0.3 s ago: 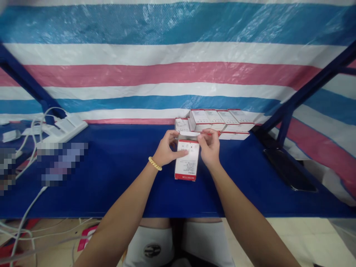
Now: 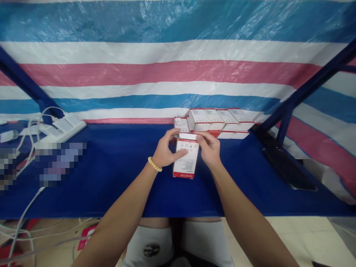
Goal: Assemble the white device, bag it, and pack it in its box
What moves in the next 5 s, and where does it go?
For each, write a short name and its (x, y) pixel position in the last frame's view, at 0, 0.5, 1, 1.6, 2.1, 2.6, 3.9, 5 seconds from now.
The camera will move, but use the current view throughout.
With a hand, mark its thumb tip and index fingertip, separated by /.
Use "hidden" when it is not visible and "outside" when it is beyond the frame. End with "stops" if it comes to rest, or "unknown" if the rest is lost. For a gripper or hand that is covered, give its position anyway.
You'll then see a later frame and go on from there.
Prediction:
white and red product box: (186, 156) (185, 157) (185, 157) (184, 157) (181, 153) (169, 125) (149, 139) (184, 141)
green and black screwdriver: hidden hidden hidden hidden hidden (191, 142) (198, 147) hidden
left hand: (187, 152)/(180, 131) (187, 153)/(182, 135) (187, 152)/(187, 138) (187, 151)/(185, 135) (184, 148)/(177, 125) (171, 140)/(160, 125) (150, 151)/(141, 136) (177, 156)/(177, 131)
right hand: (197, 135)/(193, 134) (196, 137)/(193, 136) (196, 136)/(193, 135) (192, 140)/(192, 140) (186, 142)/(188, 133) (194, 137)/(196, 132) (206, 149)/(207, 145) (201, 135)/(192, 129)

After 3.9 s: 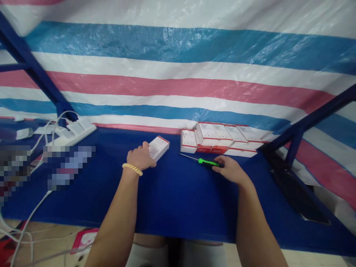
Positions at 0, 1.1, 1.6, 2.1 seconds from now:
white and red product box: (157, 149) (193, 157) (189, 149) (180, 141)
left hand: (156, 161)/(149, 145) (184, 170)/(187, 146) (184, 165)/(183, 139) (183, 156)/(171, 134)
right hand: (213, 164)/(214, 160) (210, 153)/(201, 145) (231, 160)/(229, 154) (297, 214)/(311, 205)

